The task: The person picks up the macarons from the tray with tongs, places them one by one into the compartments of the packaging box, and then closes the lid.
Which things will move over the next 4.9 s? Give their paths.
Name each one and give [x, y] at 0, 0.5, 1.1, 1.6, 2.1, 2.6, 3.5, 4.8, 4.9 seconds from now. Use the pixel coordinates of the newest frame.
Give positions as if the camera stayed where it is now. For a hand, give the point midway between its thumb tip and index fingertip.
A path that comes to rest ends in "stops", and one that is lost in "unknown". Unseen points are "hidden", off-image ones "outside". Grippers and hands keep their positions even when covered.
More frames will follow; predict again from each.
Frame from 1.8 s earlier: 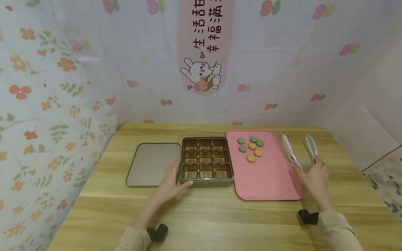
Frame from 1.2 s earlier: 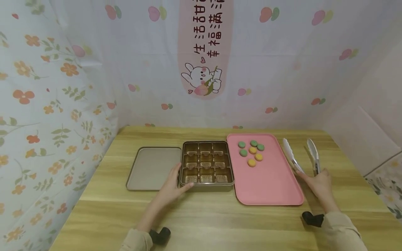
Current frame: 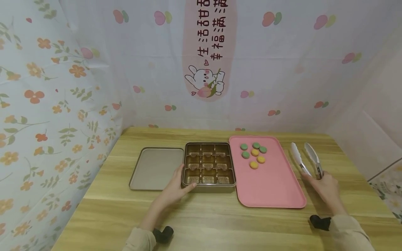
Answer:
metal tongs with white tips: [312, 171] [307, 173] [288, 178] [285, 179] [285, 180] [280, 177] [263, 178] [276, 168] [279, 167]
yellow macaron: [254, 165] [254, 165] [254, 165] [254, 165] [254, 166] [247, 164] [227, 173] [223, 181] [223, 181]
right hand: [314, 179] [310, 180] [295, 185] [291, 186] [292, 186] [287, 183] [268, 182] [283, 175] [286, 174]

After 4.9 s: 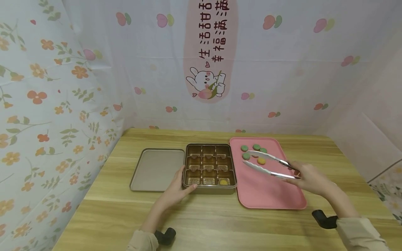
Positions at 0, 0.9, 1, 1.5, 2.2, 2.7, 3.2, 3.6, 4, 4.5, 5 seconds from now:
metal tongs with white tips: [280, 168] [289, 172] [289, 172] [289, 173] [289, 173] [287, 174] [281, 171] [270, 171] [258, 173] [245, 176] [243, 176]
yellow macaron: [261, 160] [261, 160] [261, 160] [261, 160] [260, 160] [257, 162] [249, 159] [235, 161] [223, 167] [212, 175] [210, 182]
right hand: [287, 175] [297, 181] [297, 180] [296, 180] [296, 180] [293, 180] [288, 178] [277, 176] [265, 177] [252, 179] [249, 179]

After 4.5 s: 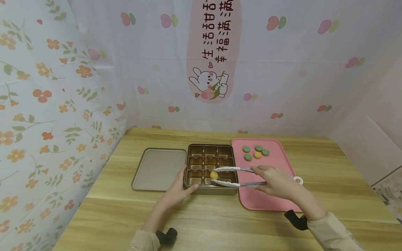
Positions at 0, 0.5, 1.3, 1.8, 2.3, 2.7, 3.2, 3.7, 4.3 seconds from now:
metal tongs with white tips: [247, 177] [245, 177] [273, 167] [283, 167] [281, 167] [280, 168] [280, 167] [275, 169] [271, 170]
yellow macaron: [214, 175] [211, 183] stops
yellow macaron: [258, 155] [258, 155] [258, 155] [258, 155] [258, 155] [257, 155] [254, 153] [248, 157] [240, 155]
right hand: [254, 180] [251, 180] [277, 173] [289, 174] [289, 175] [289, 178] [288, 177] [281, 175] [278, 174]

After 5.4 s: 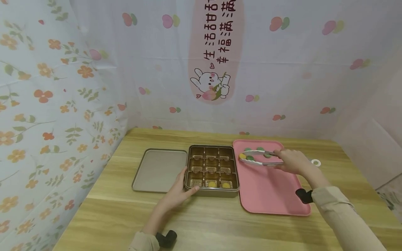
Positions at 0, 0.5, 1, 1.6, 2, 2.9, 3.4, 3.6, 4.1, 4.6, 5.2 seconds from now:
metal tongs with white tips: [269, 159] [270, 161] [254, 165] [228, 171] [225, 171] [276, 163] [276, 171] [275, 171] [273, 174] [274, 174] [272, 171]
yellow macaron: [242, 156] [241, 157] [222, 163] [198, 175] [196, 183] stops
right hand: [277, 164] [278, 165] [261, 167] [236, 172] [231, 171] [283, 173] [285, 182] [283, 181] stops

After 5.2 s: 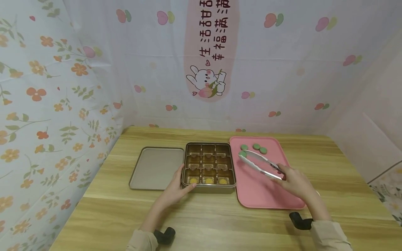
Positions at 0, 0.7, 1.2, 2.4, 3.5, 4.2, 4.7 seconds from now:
metal tongs with white tips: [268, 167] [255, 170] [254, 169] [279, 164] [284, 164] [286, 165] [280, 167]
green macaron: [243, 154] [228, 158] [224, 167] stops
green macaron: [263, 150] [263, 150] [263, 150] [263, 150] [263, 150] [264, 150] [255, 151]
right hand: [276, 177] [263, 176] [262, 176] [285, 171] [293, 171] [294, 172] [288, 175]

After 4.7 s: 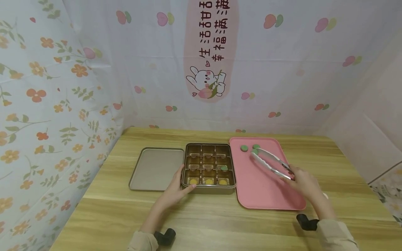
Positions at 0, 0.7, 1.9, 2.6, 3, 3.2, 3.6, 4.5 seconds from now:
metal tongs with white tips: [280, 167] [266, 164] [238, 168] [247, 160] [263, 157] [268, 157] [274, 158] [274, 160]
green macaron: [255, 151] [240, 149] [210, 160] [208, 167] stops
right hand: [288, 176] [275, 173] [246, 173] [256, 167] [272, 165] [277, 166] [282, 166] [282, 172]

